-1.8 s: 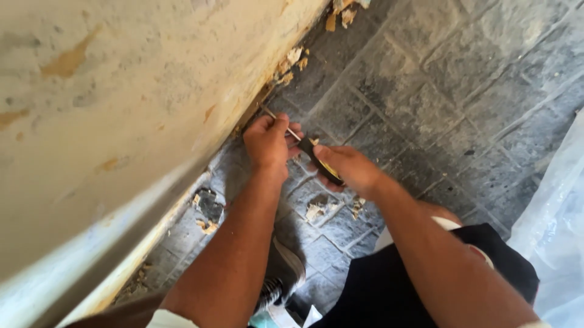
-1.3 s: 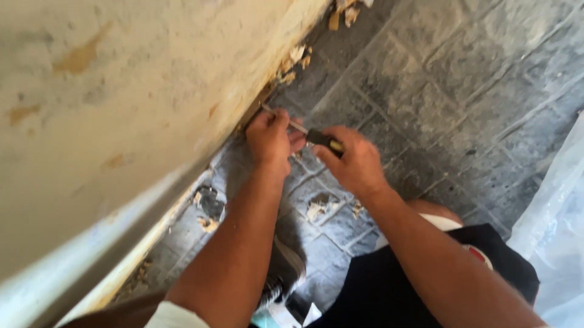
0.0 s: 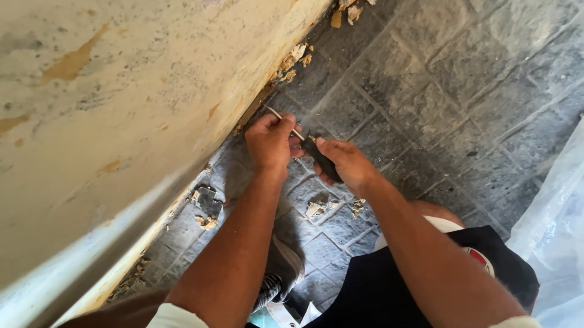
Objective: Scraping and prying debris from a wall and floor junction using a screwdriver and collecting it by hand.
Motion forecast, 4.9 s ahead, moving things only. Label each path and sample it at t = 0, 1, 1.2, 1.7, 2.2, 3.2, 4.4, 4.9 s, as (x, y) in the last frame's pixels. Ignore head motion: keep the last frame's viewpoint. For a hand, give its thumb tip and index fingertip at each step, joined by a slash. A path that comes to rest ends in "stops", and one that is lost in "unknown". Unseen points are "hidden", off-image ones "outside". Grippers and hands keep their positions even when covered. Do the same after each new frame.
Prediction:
black and yellow screwdriver: (309, 146) (299, 152) (299, 153) (299, 153) (297, 153) (299, 153) (311, 134) (311, 141)
right hand: (317, 138)/(316, 157) (309, 147)/(303, 161) (308, 147)/(304, 161) (309, 148)/(302, 161) (306, 150)/(298, 161) (309, 149)/(301, 164) (318, 146)/(329, 136) (329, 124)/(320, 148)

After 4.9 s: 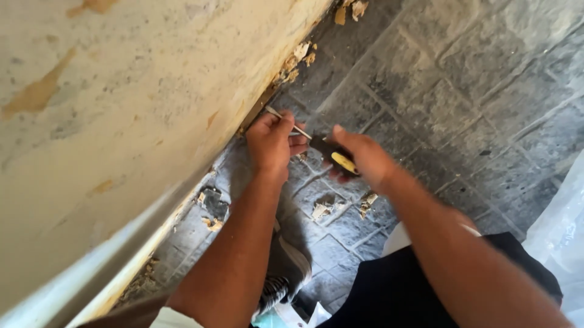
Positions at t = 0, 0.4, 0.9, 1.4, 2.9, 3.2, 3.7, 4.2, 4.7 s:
black and yellow screwdriver: (317, 143) (317, 144) (312, 150) (306, 155) (278, 226) (245, 288) (252, 283) (253, 280) (264, 255)
left hand: (287, 114)/(289, 119) (288, 111)/(289, 114) (286, 108)/(287, 112) (286, 113)/(287, 112) (297, 209)/(278, 232) (246, 269)/(255, 266) (255, 257)/(264, 253) (255, 255)/(265, 252) (254, 218)/(265, 221)
right hand: (335, 126)/(326, 150) (326, 146)/(323, 158) (318, 144)/(314, 160) (313, 148)/(309, 168) (281, 103)/(272, 118) (276, 100)/(267, 118) (271, 110)/(266, 119) (270, 108)/(271, 120) (276, 108)/(292, 133)

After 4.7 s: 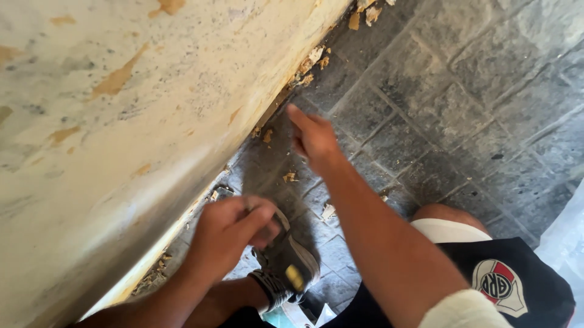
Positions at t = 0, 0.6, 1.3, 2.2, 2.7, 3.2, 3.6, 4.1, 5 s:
black and yellow screwdriver: (276, 246) (323, 163) (324, 145) (323, 149) (330, 142) (329, 145) (329, 144) (330, 144) (343, 133)
left hand: (268, 210)/(278, 213) (309, 133)/(307, 130) (306, 120)/(304, 115) (317, 134)/(317, 131) (321, 128)/(322, 129) (314, 125)/(312, 126) (310, 118)/(309, 120) (304, 113)/(305, 115) (273, 261)/(282, 238)
right hand: (290, 107)/(305, 131) (323, 157)/(315, 156) (323, 151)/(323, 143) (338, 154)/(335, 171) (332, 157)/(346, 147) (346, 142)/(343, 162) (339, 143)/(339, 163) (332, 161)/(345, 147) (292, 104)/(284, 119)

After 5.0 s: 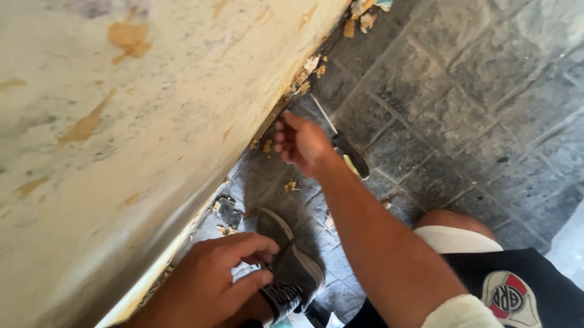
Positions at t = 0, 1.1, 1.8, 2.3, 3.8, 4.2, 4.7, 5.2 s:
left hand: (268, 276)/(277, 252) (257, 274)/(264, 261) (260, 273)/(266, 261) (255, 269)/(256, 252) (258, 262)/(250, 256) (257, 264)/(247, 259) stops

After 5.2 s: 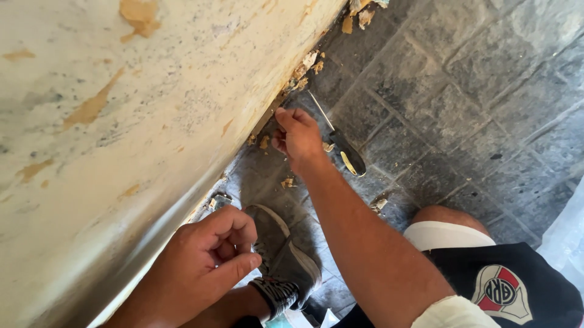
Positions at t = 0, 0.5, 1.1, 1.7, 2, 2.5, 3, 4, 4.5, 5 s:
right hand: (279, 109)/(286, 121) (281, 108)/(277, 122) (279, 112)/(284, 125) (279, 107)/(279, 128) (279, 111)/(279, 126) (279, 110)/(278, 129) (275, 115)/(286, 129) (278, 111)/(281, 132) (280, 111)/(286, 137) (279, 113)/(278, 120)

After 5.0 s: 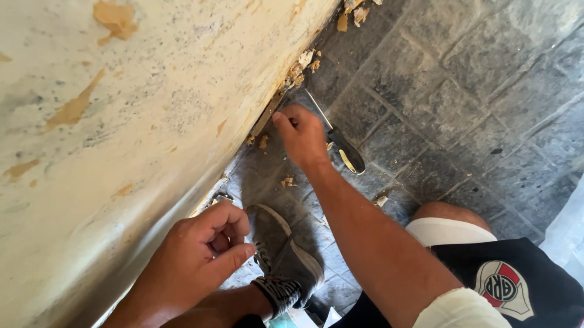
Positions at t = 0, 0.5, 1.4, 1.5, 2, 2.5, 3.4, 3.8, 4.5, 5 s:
left hand: (249, 250)/(240, 245) (250, 251)/(238, 247) (251, 256)/(240, 257) (252, 254)/(239, 255) (253, 256)/(240, 255) (252, 256)/(239, 246) (251, 250)/(236, 245) (249, 250)/(237, 242) (247, 247)/(235, 229) (244, 240)/(237, 226)
right hand: (278, 114)/(277, 121) (265, 115)/(288, 90) (293, 115)/(282, 135) (290, 112)/(276, 133) (279, 112)/(277, 127) (277, 115)/(284, 125) (279, 113)/(281, 124) (278, 113)/(280, 124) (284, 123)/(290, 122) (276, 115)/(278, 129)

